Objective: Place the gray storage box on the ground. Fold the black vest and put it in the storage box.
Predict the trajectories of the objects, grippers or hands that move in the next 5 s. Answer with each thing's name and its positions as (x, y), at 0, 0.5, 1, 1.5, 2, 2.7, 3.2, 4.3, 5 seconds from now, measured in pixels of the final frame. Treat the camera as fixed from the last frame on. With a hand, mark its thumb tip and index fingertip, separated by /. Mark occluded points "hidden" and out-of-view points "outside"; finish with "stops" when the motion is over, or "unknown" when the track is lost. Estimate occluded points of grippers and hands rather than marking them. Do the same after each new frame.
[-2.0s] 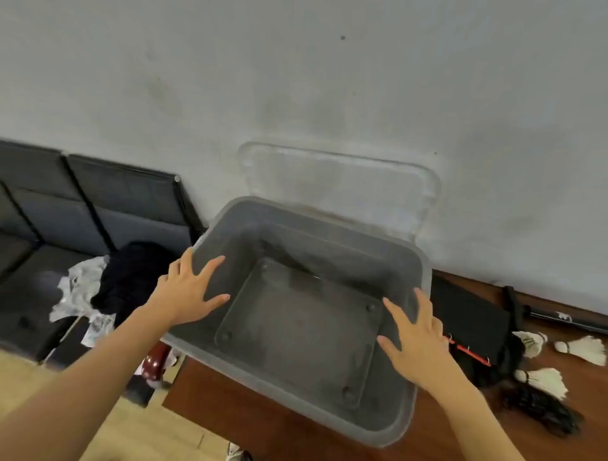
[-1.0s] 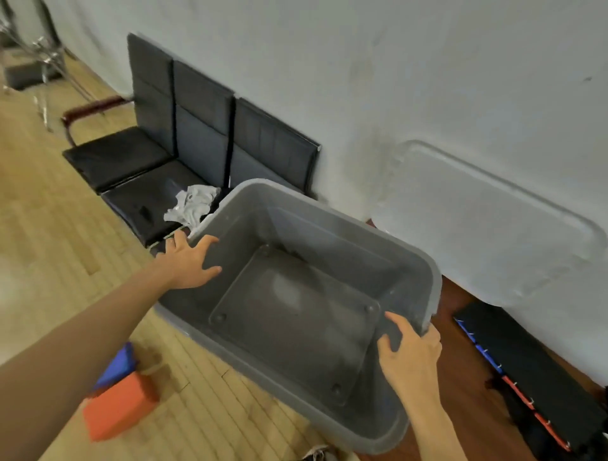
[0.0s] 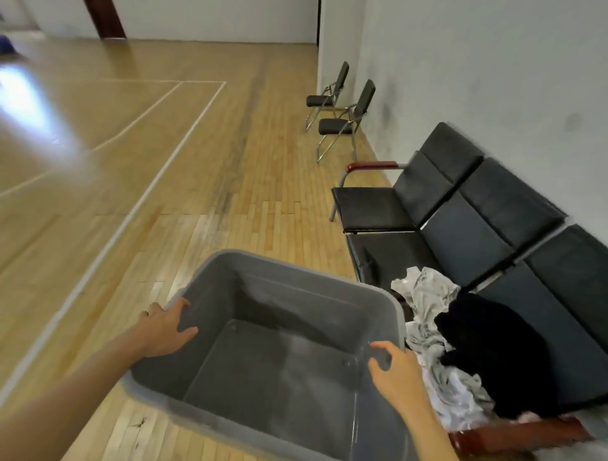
gray storage box: (280, 366) (298, 270) (286, 260) (276, 288) (276, 294) (329, 267) (329, 267) hidden hidden
black vest: (499, 352) (499, 352) (499, 352) (499, 352) (499, 352) (499, 352) (499, 352) (499, 352) (476, 358)
left hand: (196, 325)/(188, 305) (239, 270)/(230, 265) (245, 274)/(239, 271) (247, 306)/(242, 301) (246, 312)/(242, 306) (370, 279)/(373, 268) (431, 296)/(438, 286) (462, 345)/(476, 342) (463, 357)/(484, 349)
right hand: (371, 362)/(368, 346) (347, 274)/(345, 267) (319, 260)/(316, 255) (308, 291)/(306, 287) (307, 300)/(306, 296) (410, 292)/(413, 285) (473, 329)/(480, 324) (475, 356)/(476, 358) (491, 358)/(490, 361)

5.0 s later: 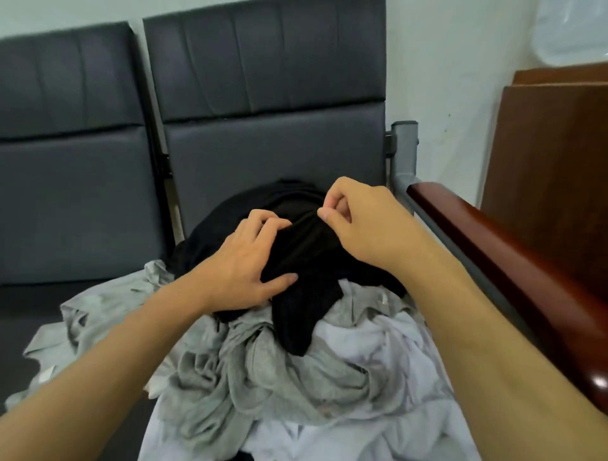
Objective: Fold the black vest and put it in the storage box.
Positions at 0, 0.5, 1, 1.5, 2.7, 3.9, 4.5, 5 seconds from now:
black vest: (304, 257) (304, 249) (281, 238) (295, 219) (278, 149) hidden hidden (187, 251)
left hand: (298, 280)/(291, 227) (293, 239)/(274, 184) (270, 260)/(274, 232) (311, 252)/(301, 224) outside unknown
right hand: (320, 206)/(328, 213) (284, 370)/(289, 288) (314, 144)/(309, 140) (296, 96)/(294, 102) outside unknown

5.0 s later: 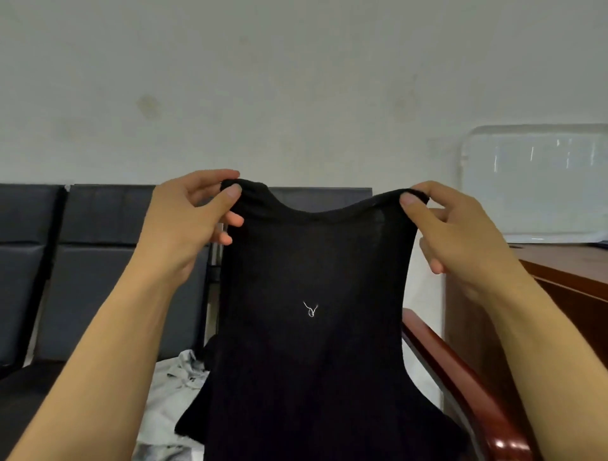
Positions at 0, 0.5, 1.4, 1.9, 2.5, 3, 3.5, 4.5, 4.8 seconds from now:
black vest: (313, 342) (327, 361) (342, 356) (347, 356) (345, 385) (313, 378) (301, 372) (299, 380) (291, 383)
left hand: (234, 187)/(235, 173) (271, 230)/(269, 229) (317, 231)/(338, 218) (339, 306)/(346, 289) (326, 320)/(340, 320) (290, 237)/(312, 247) (263, 226)/(290, 233) (240, 227)/(257, 229) (260, 225)/(273, 224)
right hand: (408, 193)/(396, 203) (386, 235)/(382, 243) (335, 246)/(329, 249) (368, 231)/(354, 229) (390, 239)/(379, 239) (342, 283)/(317, 305) (339, 342)/(331, 344) (354, 318)/(355, 310) (332, 313)/(315, 279)

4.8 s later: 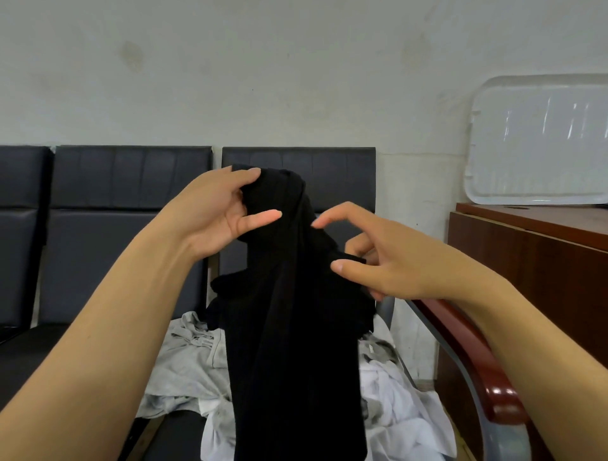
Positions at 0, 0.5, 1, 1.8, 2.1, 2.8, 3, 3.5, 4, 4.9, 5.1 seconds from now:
black vest: (295, 333) (286, 344) (285, 358) (284, 329) (280, 334) (267, 318) (257, 307) (245, 303) (223, 312) (219, 324) (224, 328)
left hand: (259, 173)/(273, 174) (281, 182)/(292, 189) (283, 197)/(295, 198) (196, 180)/(200, 194) (211, 192)/(200, 212) (211, 185)/(206, 186) (206, 173)/(193, 173) (196, 154)/(180, 159) (196, 147)/(208, 147) (184, 168)/(186, 173) (178, 171)/(165, 179)
right hand: (336, 263)/(318, 228) (295, 293)/(265, 264) (284, 303)/(264, 279) (343, 272)/(336, 280) (344, 272)/(338, 286) (360, 263)/(353, 288) (364, 262)/(360, 289) (332, 254)/(334, 241) (288, 308)/(292, 308) (295, 295)/(293, 307) (308, 274)/(301, 283)

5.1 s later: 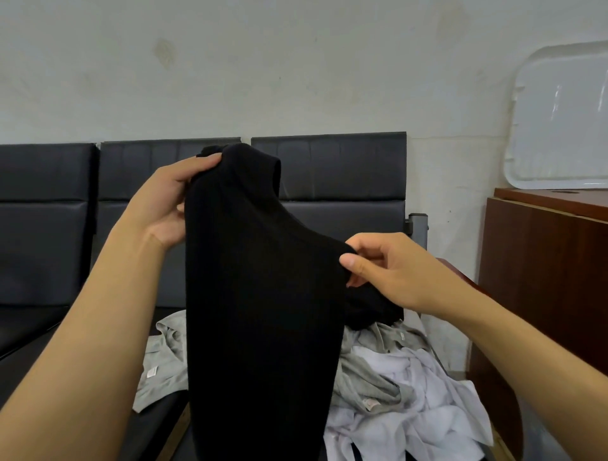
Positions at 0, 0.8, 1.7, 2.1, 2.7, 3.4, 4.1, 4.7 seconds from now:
black vest: (264, 309) (307, 312) (325, 312) (347, 329) (360, 309) (342, 299) (338, 326) (320, 226)
left hand: (218, 160)/(207, 168) (245, 167)/(248, 171) (262, 164)/(262, 166) (296, 191)/(291, 214) (297, 181)/(309, 162) (280, 176)/(287, 174) (274, 206)/(276, 215) (268, 142)/(265, 150)
right hand: (344, 259)/(336, 268) (364, 239)/(392, 248) (378, 238)/(381, 243) (379, 219)/(382, 224) (429, 171)/(411, 157) (434, 174)/(418, 170) (400, 222)/(398, 211) (380, 132)/(378, 146)

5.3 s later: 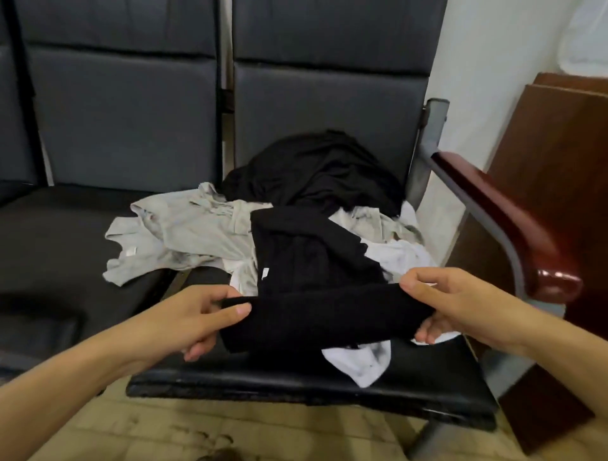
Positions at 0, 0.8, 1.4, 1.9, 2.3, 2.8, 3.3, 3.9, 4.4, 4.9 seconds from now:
black vest: (318, 285) (316, 302) (310, 300) (257, 297) (182, 224) (75, 152) (158, 315) (154, 323) (151, 322) (143, 322)
left hand: (256, 306)/(257, 319) (254, 346)/(245, 335) (232, 348)/(243, 331) (186, 297)/(193, 275) (83, 177)/(54, 190) outside (89, 374)/(83, 403) (84, 382)/(69, 378) (102, 414)/(96, 362) (82, 405)/(87, 372)
right hand: (399, 283)/(396, 306) (383, 337)/(388, 332) (379, 355)/(357, 336) (324, 258)/(311, 261) (219, 162)/(222, 162) (158, 100)/(151, 109) (224, 284)/(221, 286) (238, 312)/(225, 294) (238, 332)/(217, 307) (232, 321)/(217, 312)

